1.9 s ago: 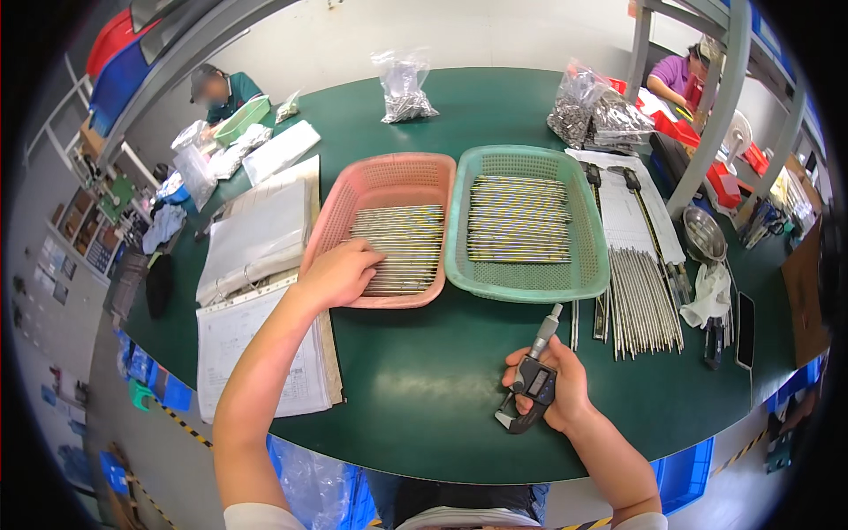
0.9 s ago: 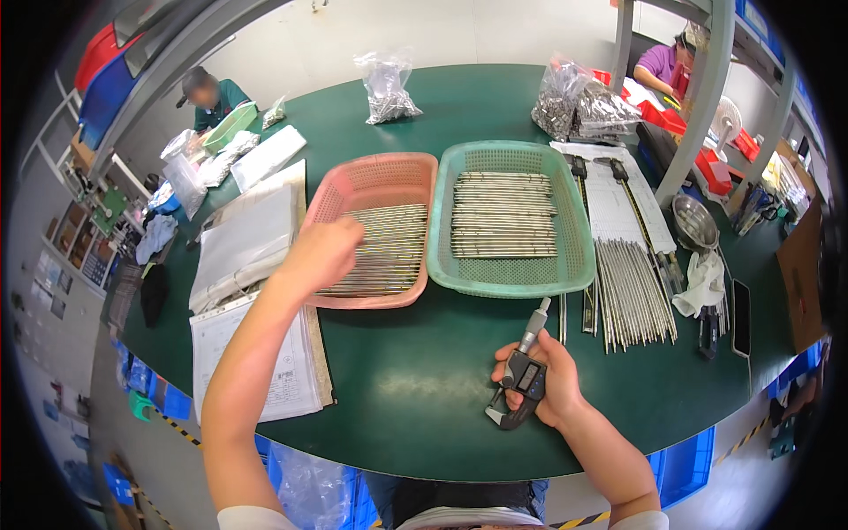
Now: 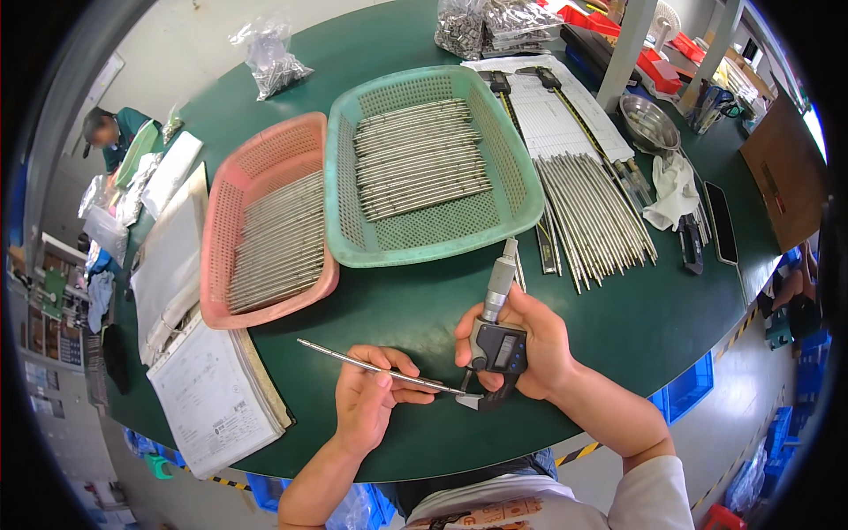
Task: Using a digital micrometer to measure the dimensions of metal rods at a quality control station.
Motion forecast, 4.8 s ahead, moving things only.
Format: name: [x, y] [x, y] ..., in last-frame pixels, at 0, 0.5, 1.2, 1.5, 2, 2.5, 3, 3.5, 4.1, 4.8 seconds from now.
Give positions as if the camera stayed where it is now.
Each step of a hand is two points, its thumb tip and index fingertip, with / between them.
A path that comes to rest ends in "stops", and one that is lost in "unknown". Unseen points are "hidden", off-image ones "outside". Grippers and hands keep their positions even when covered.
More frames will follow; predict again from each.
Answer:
thin steel rod: [382, 371] [380, 372] [382, 375] [379, 378] [380, 381] [382, 379] [381, 383] [382, 381] [374, 413] [383, 383]
left hand: [384, 371]/[384, 361] [383, 372]/[384, 362] [396, 377]/[385, 361] [396, 383]/[384, 363] [402, 387]/[390, 363] [410, 387]/[394, 370] [412, 395]/[398, 371] [359, 396]/[400, 371] [366, 448]/[373, 416] [420, 400]/[394, 380]
right hand: [516, 280]/[464, 331] [515, 281]/[462, 333] [506, 284]/[454, 335] [503, 290]/[456, 333] [502, 288]/[456, 341] [500, 289]/[451, 341] [502, 291]/[455, 341] [499, 290]/[455, 346] [510, 278]/[457, 330] [510, 288]/[459, 341]

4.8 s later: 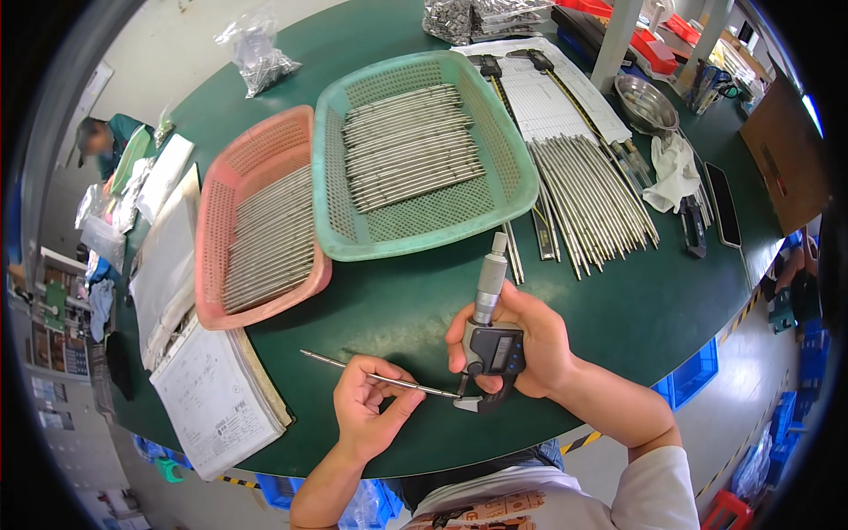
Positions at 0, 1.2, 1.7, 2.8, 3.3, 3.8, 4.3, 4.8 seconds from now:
left hand: [419, 394]/[392, 374] [422, 393]/[401, 376] [413, 391]/[377, 340] [429, 399]/[413, 380] [432, 403]/[418, 384] [425, 388]/[410, 372] stops

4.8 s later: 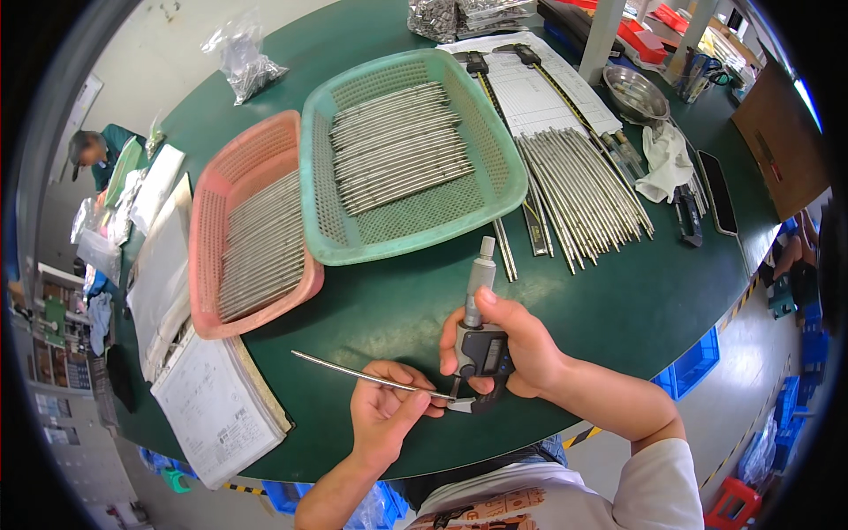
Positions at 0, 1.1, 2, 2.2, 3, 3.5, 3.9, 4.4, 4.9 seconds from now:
digital micrometer: [481, 350] [478, 348] [478, 347] [478, 347] [478, 348] [477, 345] [478, 347] [475, 348] [460, 337]
thin steel rod: [374, 379] [372, 383] [372, 387] [370, 387] [373, 375] [371, 383] [372, 382] [372, 381] [349, 376]
left hand: [425, 395]/[407, 376] [418, 393]/[406, 375] [414, 392]/[406, 379] [414, 394]/[406, 378] [418, 393]/[410, 376] [421, 396]/[407, 378] [424, 399]/[411, 379] [396, 390]/[407, 376] [379, 376]/[385, 373]
right hand: [487, 285]/[447, 343] [490, 280]/[443, 337] [491, 277]/[441, 335] [489, 280]/[443, 336] [483, 286]/[443, 342] [489, 278]/[442, 334] [487, 279]/[444, 337] [481, 283]/[440, 340] [475, 276]/[428, 327]

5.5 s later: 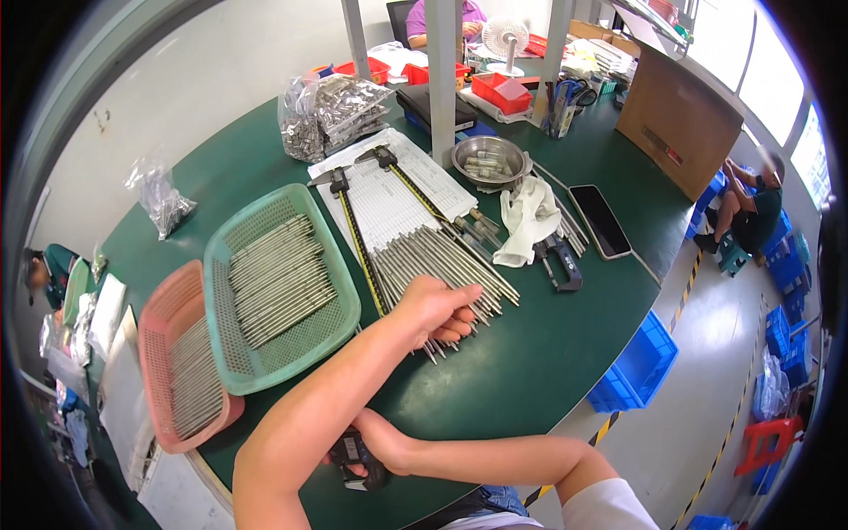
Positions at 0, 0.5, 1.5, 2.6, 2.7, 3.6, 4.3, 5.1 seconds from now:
digital micrometer: [352, 453] [356, 453] [285, 489] [266, 486] stops
left hand: [483, 284]/[468, 310] [467, 269]/[464, 299] [650, 487]/[638, 456] outside/[553, 497] outside/[539, 513] outside outside [400, 516]/[394, 495]
right hand: [335, 410]/[322, 441] [340, 405]/[325, 438] [264, 455]/[272, 491] [244, 456]/[243, 490] [243, 453]/[244, 488] [236, 459]/[240, 493] [234, 465]/[238, 498] [241, 460]/[241, 493]

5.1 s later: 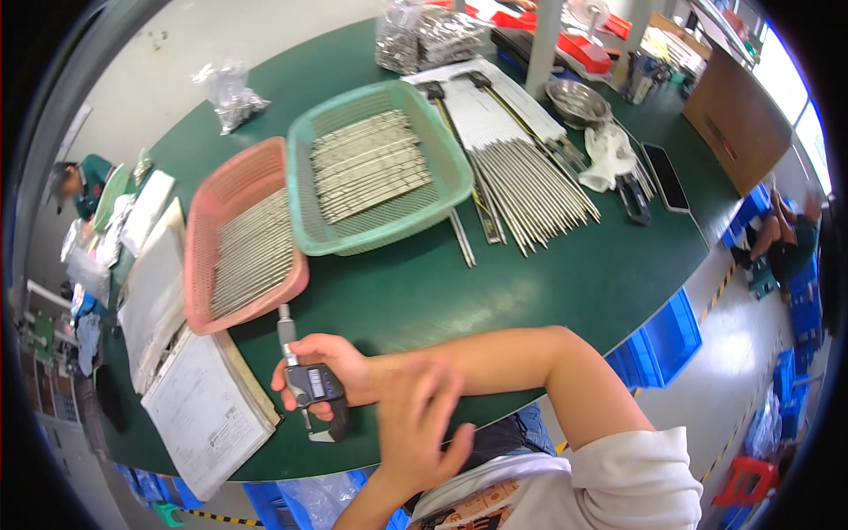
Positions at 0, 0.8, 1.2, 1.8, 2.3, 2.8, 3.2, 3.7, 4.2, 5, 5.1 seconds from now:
digital micrometer: [311, 382] [442, 329] [442, 326] [431, 340] [433, 334] stops
left hand: [465, 425]/[466, 397] [275, 246]/[275, 241] [273, 241]/[275, 240] [282, 200]/[271, 206] [280, 210]/[276, 218] [281, 208]/[280, 222] [286, 240]/[277, 243] [274, 244]/[278, 240] [273, 244]/[278, 243] [248, 232]/[245, 228] [226, 237]/[224, 232]
right hand: [292, 344]/[279, 387] [455, 273]/[420, 316] [454, 275]/[421, 313] [448, 291]/[416, 336] [447, 287]/[418, 326] [440, 281]/[415, 317] stops

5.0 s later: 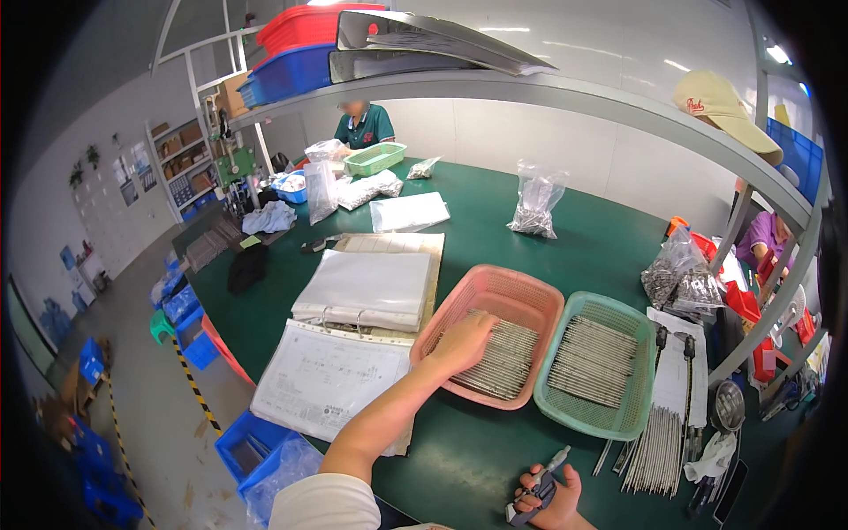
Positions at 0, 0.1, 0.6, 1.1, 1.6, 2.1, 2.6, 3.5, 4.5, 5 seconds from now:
digital micrometer: [543, 486] [541, 487] [542, 485] [551, 495] [557, 502] stops
thin steel rod: hidden [477, 314] [444, 312] [527, 427] [522, 451] [518, 455] [519, 452] [516, 448] [508, 446] [517, 446]
left hand: [491, 331]/[491, 326] [478, 322]/[479, 316] [450, 316]/[446, 312] [530, 434]/[534, 431] [524, 458]/[530, 451] [529, 473]/[541, 465] [536, 482]/[543, 473] [532, 477]/[537, 476] [524, 470]/[529, 468] [531, 470]/[536, 468]
right hand: [574, 467]/[541, 472] [572, 467]/[539, 472] [570, 466]/[539, 471] [560, 484]/[549, 480] [556, 499]/[554, 492] [557, 495]/[558, 489] [556, 494]/[557, 486] [582, 490]/[560, 487] [589, 484]/[560, 486] [589, 481]/[560, 483]

